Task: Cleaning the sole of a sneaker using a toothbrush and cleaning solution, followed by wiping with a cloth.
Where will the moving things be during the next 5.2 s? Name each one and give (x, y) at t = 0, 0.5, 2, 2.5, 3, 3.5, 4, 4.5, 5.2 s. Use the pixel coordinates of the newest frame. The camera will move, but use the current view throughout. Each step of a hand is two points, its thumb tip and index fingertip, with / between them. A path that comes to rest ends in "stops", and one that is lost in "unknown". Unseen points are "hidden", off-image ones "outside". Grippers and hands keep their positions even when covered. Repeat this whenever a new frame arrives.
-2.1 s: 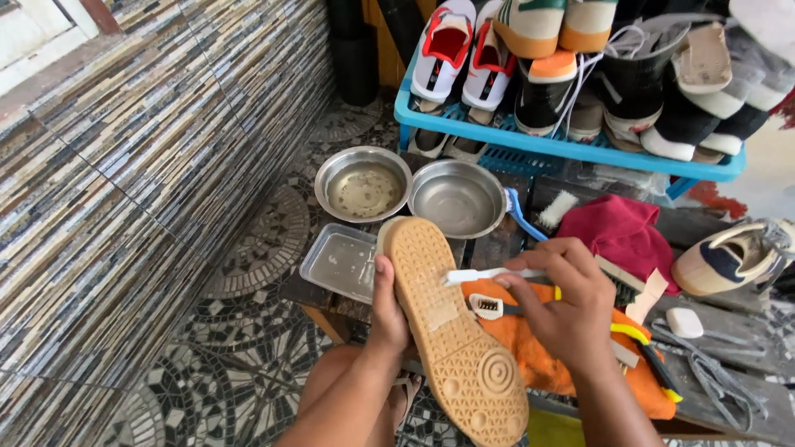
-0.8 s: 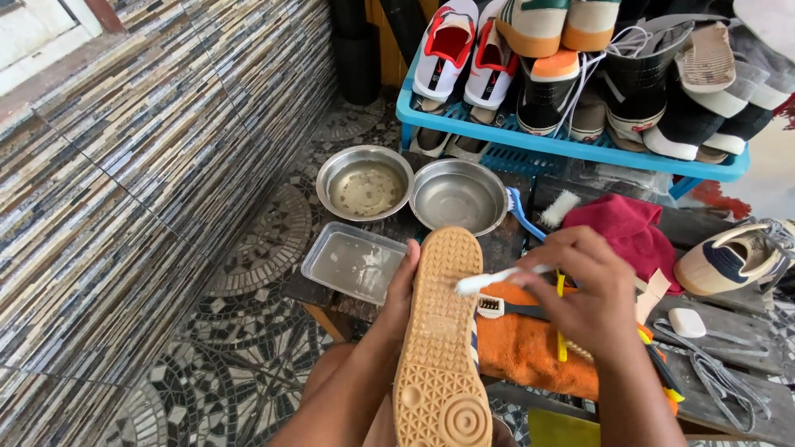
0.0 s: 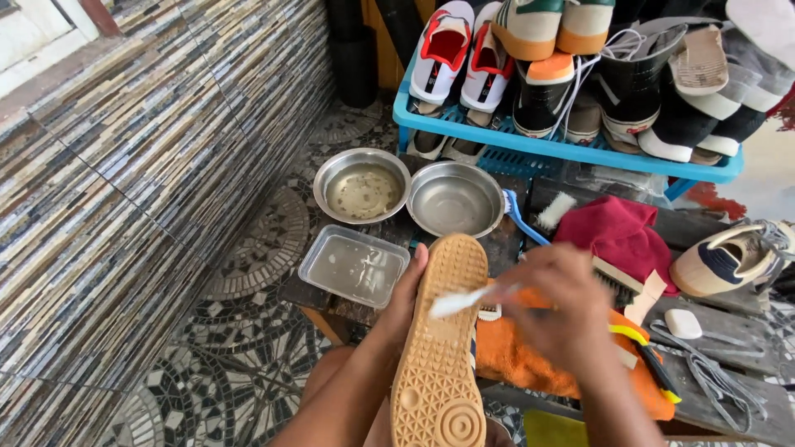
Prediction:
sneaker with tan rubber sole: (440, 348) (447, 357) (446, 345) (447, 335) (457, 336) (461, 336) (464, 340) (461, 341) (454, 337)
white toothbrush: (484, 293) (491, 282) (470, 318) (504, 282) (466, 300) (506, 276) (476, 294) (511, 267) (502, 292)
left hand: (420, 246)/(481, 258) (445, 260)/(500, 287) (406, 243)/(474, 251) (375, 251)/(433, 233) (386, 268)/(437, 242) (393, 264)/(430, 244) (414, 257)/(452, 265) (402, 263)/(459, 257) (388, 257)/(443, 241)
right hand: (496, 294)/(497, 286) (493, 284)/(505, 273) (471, 324)/(484, 305) (513, 283)/(524, 274) (466, 302)/(478, 291) (506, 276)/(515, 267) (478, 292)/(487, 284) (515, 270)/(528, 262) (502, 297)/(513, 284)

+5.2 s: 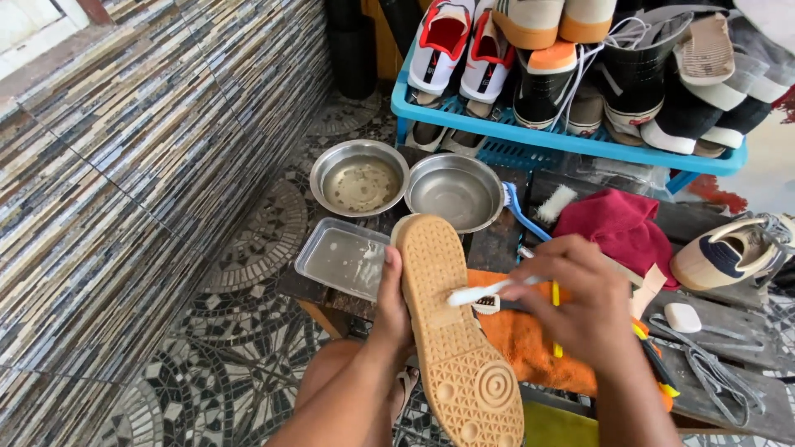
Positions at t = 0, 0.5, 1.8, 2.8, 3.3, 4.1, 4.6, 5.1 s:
sneaker with tan rubber sole: (452, 332) (452, 331) (457, 338) (452, 346) (440, 342) (444, 337) (450, 344) (445, 348)
white toothbrush: (501, 287) (474, 307) (494, 304) (512, 288) (497, 309) (496, 289) (503, 271) (484, 302)
left hand: (385, 252)/(441, 235) (391, 251)/(445, 237) (396, 249)/(457, 242) (421, 245)/(480, 260) (407, 239)/(461, 232) (408, 239)/(464, 243) (424, 246)/(481, 268) (430, 246)/(491, 268)
right hand: (501, 292)/(512, 279) (476, 314)/(487, 295) (501, 310)/(509, 293) (517, 292)/(527, 275) (504, 320)/(510, 298) (502, 293)/(507, 288) (510, 272)/(524, 264) (489, 308)/(503, 289)

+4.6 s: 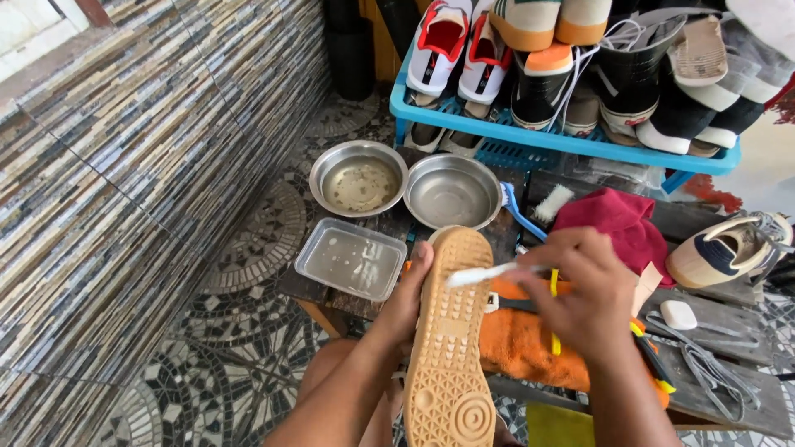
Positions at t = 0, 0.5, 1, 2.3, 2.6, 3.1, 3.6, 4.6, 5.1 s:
white toothbrush: (502, 269) (483, 301) (501, 284) (518, 275) (500, 284) (472, 310) (516, 284) (528, 268) (472, 307)
left hand: (424, 246)/(479, 267) (429, 246)/(490, 268) (438, 252)/(489, 289) (414, 249)/(467, 257) (417, 242)/(478, 264) (413, 240)/(480, 256) (416, 241)/(474, 249) (417, 242)/(474, 253) (430, 246)/(492, 274)
right hand: (509, 270)/(522, 262) (488, 306)/(502, 287) (502, 290)/(519, 272) (522, 277)/(531, 266) (503, 288)/(518, 273) (475, 319)/(482, 297) (523, 285)/(534, 272) (531, 273)/(548, 262) (474, 315)/(486, 290)

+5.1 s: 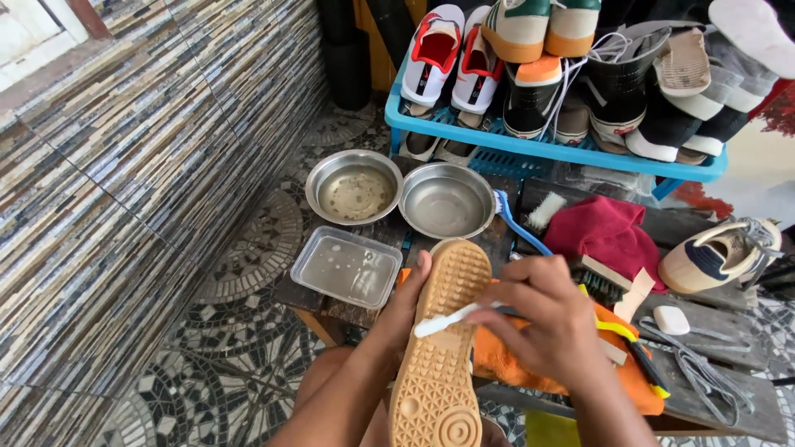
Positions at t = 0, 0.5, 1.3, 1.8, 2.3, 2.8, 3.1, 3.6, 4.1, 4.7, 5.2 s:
sneaker with tan rubber sole: (441, 350) (447, 355) (437, 344) (440, 346) (443, 347) (446, 354) (450, 359) (451, 345) (447, 336) (409, 257) (471, 248)
white toothbrush: (466, 312) (482, 295) (488, 325) (496, 329) (516, 276) (471, 311) (480, 310) (498, 290) (483, 292) (566, 242) (652, 292)
left hand: (424, 252)/(485, 279) (431, 257)/(490, 284) (399, 246)/(457, 250) (404, 248)/(462, 252) (412, 251)/(468, 263) (436, 257)/(494, 296) (446, 264)/(500, 298) (417, 253)/(474, 266) (389, 245)/(439, 239) (298, 271)/(322, 233) (382, 272)/(414, 226)
right hand: (468, 320)/(480, 295) (485, 299)/(496, 277) (495, 330)/(501, 311) (500, 336)/(508, 313) (518, 281)/(531, 268) (477, 319)/(492, 299) (486, 319)/(500, 304) (503, 296)/(515, 280) (488, 291)/(494, 284) (510, 268)/(535, 268) (543, 302)/(571, 215)

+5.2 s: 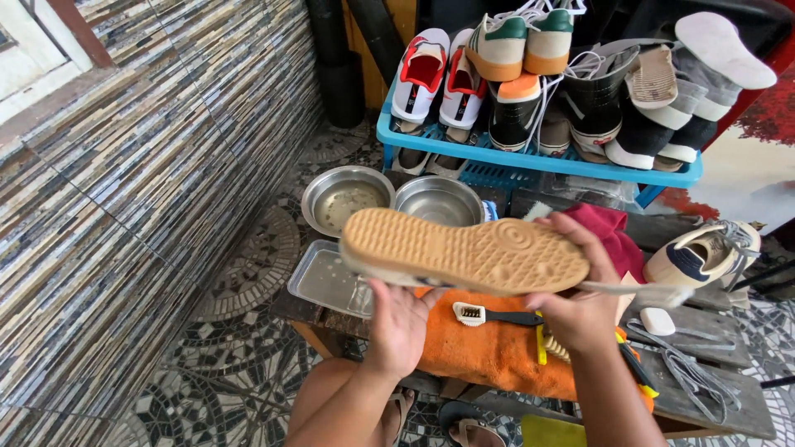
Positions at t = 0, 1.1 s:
sneaker with tan rubber sole: (460, 255) (417, 306)
white toothbrush: (627, 291) (541, 264)
left hand: (375, 279)/(405, 236) (386, 302)/(419, 279)
right hand: (528, 304)/(552, 222) (503, 263)/(484, 250)

